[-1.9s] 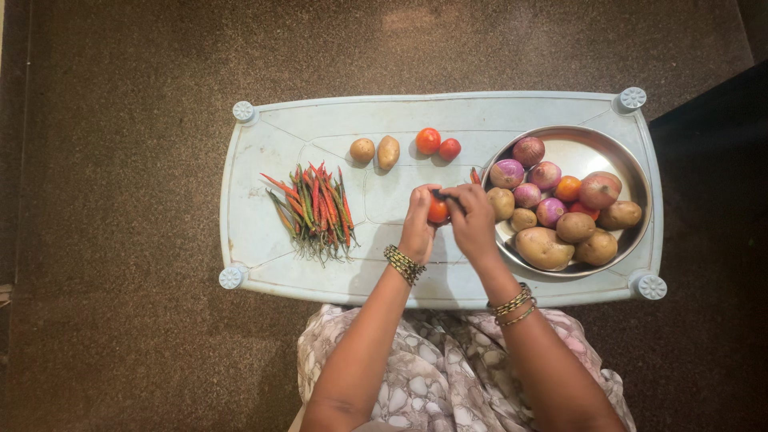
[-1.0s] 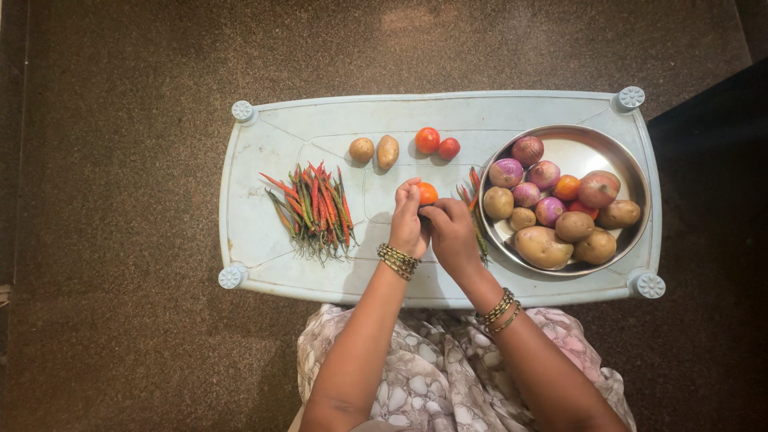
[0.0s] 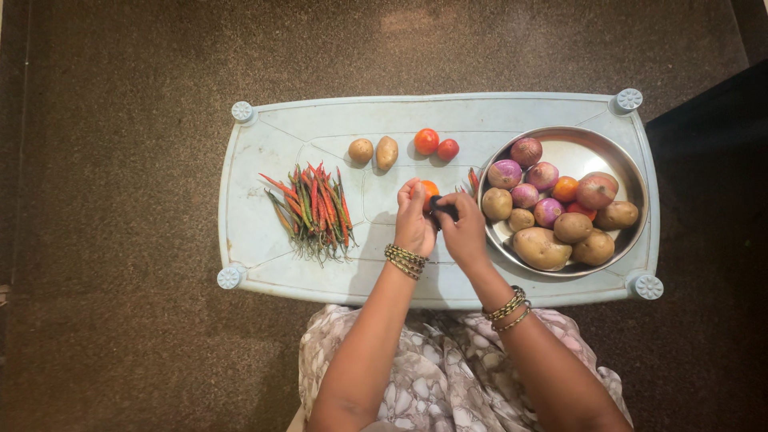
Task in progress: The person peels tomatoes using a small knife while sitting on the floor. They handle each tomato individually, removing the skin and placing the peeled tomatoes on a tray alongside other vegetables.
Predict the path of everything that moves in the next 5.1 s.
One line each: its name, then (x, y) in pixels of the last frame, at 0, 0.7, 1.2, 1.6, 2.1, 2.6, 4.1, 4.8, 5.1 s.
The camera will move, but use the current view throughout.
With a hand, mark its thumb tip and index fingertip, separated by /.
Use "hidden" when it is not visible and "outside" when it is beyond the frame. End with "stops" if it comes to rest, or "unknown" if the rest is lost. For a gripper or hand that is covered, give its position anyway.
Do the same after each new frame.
red tomato: (426, 194) (444, 205) (423, 198) (436, 210) (435, 211) (420, 198) (430, 207) (421, 197) (418, 198)
small black peeling tool: (436, 206) (458, 203) (426, 211) (443, 201) (438, 202) (427, 208) (441, 203) (425, 207) (428, 208)
left hand: (414, 186)/(416, 181) (433, 193)/(435, 189) (409, 188)/(418, 183) (424, 191)/(438, 189) (421, 193)/(428, 192) (401, 187)/(416, 187) (415, 190)/(430, 188) (406, 192)/(417, 185) (404, 192)/(413, 184)
right hand: (440, 211)/(443, 203) (459, 197)/(455, 188) (434, 220)/(427, 212) (450, 204)/(444, 195) (446, 206)/(441, 197) (431, 220)/(429, 210) (445, 202)/(442, 195) (430, 218)/(427, 209) (435, 214)/(434, 206)

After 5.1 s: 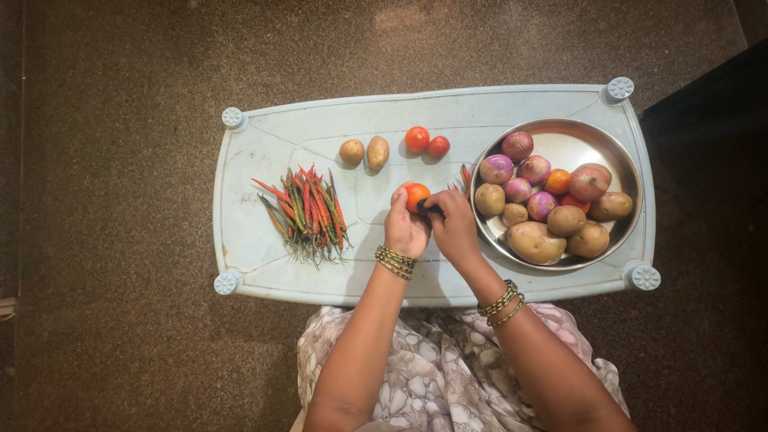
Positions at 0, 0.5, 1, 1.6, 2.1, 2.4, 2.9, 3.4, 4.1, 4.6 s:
red tomato: (415, 197) (433, 203) (415, 195) (434, 206) (412, 196) (410, 197) (431, 205) (410, 196) (428, 205) (412, 195)
small black peeling tool: (425, 206) (446, 201) (416, 208) (447, 203) (417, 204) (421, 205) (445, 204) (415, 207) (443, 204) (414, 203)
left hand: (401, 191)/(410, 182) (420, 194)/(427, 192) (398, 187)/(409, 181) (419, 190)/(429, 190) (392, 189)/(410, 188) (391, 186)/(412, 187) (419, 194)/(424, 191) (394, 188)/(405, 182) (416, 194)/(424, 187) (390, 188)/(410, 183)
right hand: (432, 212)/(431, 204) (448, 196)/(444, 189) (422, 216)/(418, 207) (447, 195)/(440, 190) (424, 216)/(420, 207) (427, 214)/(427, 206) (445, 199)/(442, 189) (424, 215)/(417, 207) (444, 198)/(437, 192) (421, 216)/(413, 208)

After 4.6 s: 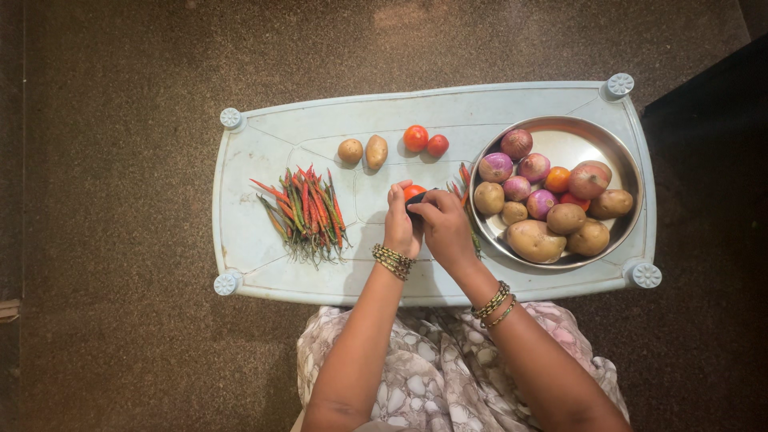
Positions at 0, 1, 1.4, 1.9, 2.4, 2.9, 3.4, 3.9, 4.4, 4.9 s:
red tomato: (413, 194) (416, 193) (424, 202) (433, 202) (416, 195) (428, 210) (414, 194) (421, 200) (419, 198) (419, 192)
small black peeling tool: (415, 203) (423, 202) (436, 202) (446, 202) (418, 207) (432, 198) (419, 207) (437, 201) (434, 204) (421, 203)
left hand: (391, 187)/(411, 183) (408, 189)/(413, 182) (414, 192)/(420, 183) (424, 195)/(428, 185) (386, 186)/(415, 180) (408, 191)/(431, 191) (399, 188)/(406, 183) (408, 191)/(415, 183) (407, 190)/(417, 182) (403, 186)/(420, 184)
right hand: (422, 216)/(414, 207) (433, 208)/(426, 202) (445, 199)/(439, 192) (448, 194)/(440, 187) (419, 221)/(415, 212) (439, 198)/(432, 189) (425, 211)/(425, 204) (441, 197)/(440, 190) (438, 199)/(435, 192) (425, 209)/(422, 203)

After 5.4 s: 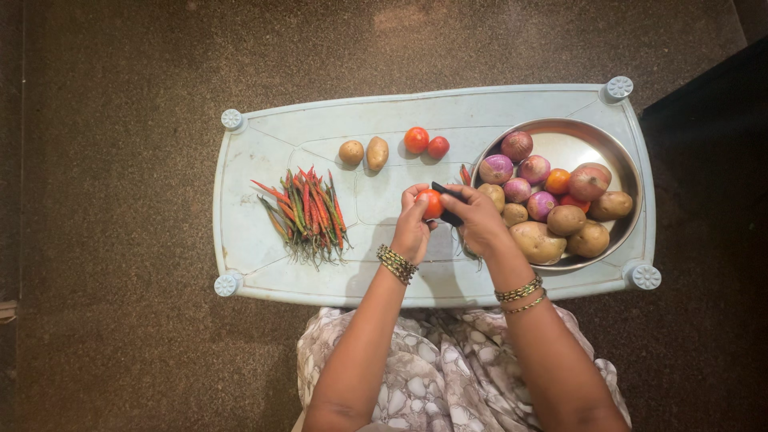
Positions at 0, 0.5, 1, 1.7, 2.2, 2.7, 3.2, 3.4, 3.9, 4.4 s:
red tomato: (430, 204) (433, 204) (432, 204) (417, 193) (415, 193) (434, 204) (415, 195) (412, 197) (432, 206) (415, 194)
small black peeling tool: (446, 203) (449, 199) (446, 205) (424, 204) (424, 205) (450, 204) (419, 207) (425, 204) (441, 198) (416, 202)
left hand: (422, 196)/(426, 189) (423, 195)/(424, 190) (422, 194)/(427, 187) (407, 191)/(416, 188) (408, 190)/(416, 185) (428, 196)/(430, 191) (396, 187)/(414, 189) (397, 187)/(417, 186) (420, 194)/(426, 192) (396, 188)/(414, 182)
right hand: (446, 198)/(442, 191) (451, 193)/(450, 184) (449, 197)/(448, 188) (427, 215)/(426, 202) (426, 212)/(424, 203) (451, 190)/(443, 190) (421, 217)/(424, 211) (426, 213)/(433, 205) (447, 196)/(442, 191) (420, 221)/(416, 210)

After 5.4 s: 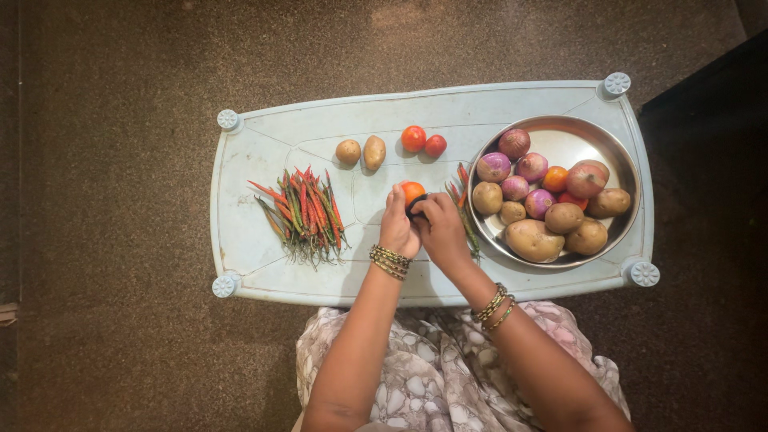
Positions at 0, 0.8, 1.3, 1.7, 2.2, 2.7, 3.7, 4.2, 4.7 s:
red tomato: (410, 193) (419, 200) (410, 197) (429, 203) (413, 192) (426, 206) (412, 198) (430, 205) (416, 199)
small black peeling tool: (416, 205) (434, 196) (423, 196) (442, 197) (413, 201) (435, 195) (427, 199) (445, 202) (421, 201)
left hand: (392, 188)/(408, 183) (409, 189)/(416, 189) (402, 189)/(409, 185) (420, 197)/(426, 189) (390, 186)/(408, 180) (408, 191)/(429, 190) (401, 191)/(409, 184) (427, 198)/(425, 189) (401, 188)/(424, 188)
right hand: (417, 218)/(418, 210) (440, 199)/(437, 191) (432, 206)/(429, 197) (447, 194)/(439, 188) (417, 222)/(410, 209) (443, 197)/(433, 189) (432, 205)/(434, 199) (447, 193)/(443, 188) (426, 205)/(425, 200)

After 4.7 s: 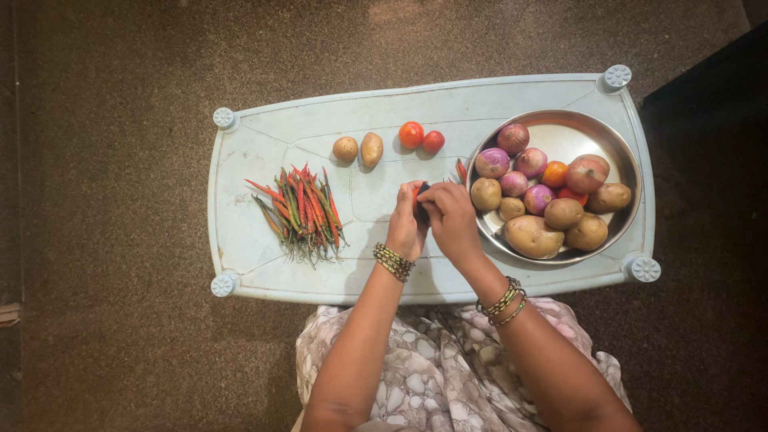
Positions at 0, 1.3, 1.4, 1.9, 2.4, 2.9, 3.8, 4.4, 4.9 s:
red tomato: (416, 197) (410, 194) (410, 195) (422, 202) (408, 193) (430, 207) (408, 194) (421, 198) (414, 190)
small black peeling tool: (421, 199) (417, 210) (422, 207) (436, 195) (408, 205) (440, 195) (416, 203) (435, 192) (415, 205)
left hand: (401, 186)/(424, 185) (394, 186)/(405, 180) (396, 187)/(407, 181) (410, 191)/(418, 181) (384, 185)/(407, 179) (411, 190)/(430, 189) (391, 185)/(405, 184) (409, 186)/(419, 185) (393, 182)/(409, 176)
right hand: (426, 203)/(425, 197) (423, 209)/(423, 205) (426, 204)/(426, 199) (439, 194)/(435, 187) (415, 217)/(409, 207) (443, 192)/(435, 186) (422, 209)/(419, 201) (442, 193)/(438, 185) (419, 214)/(415, 206)

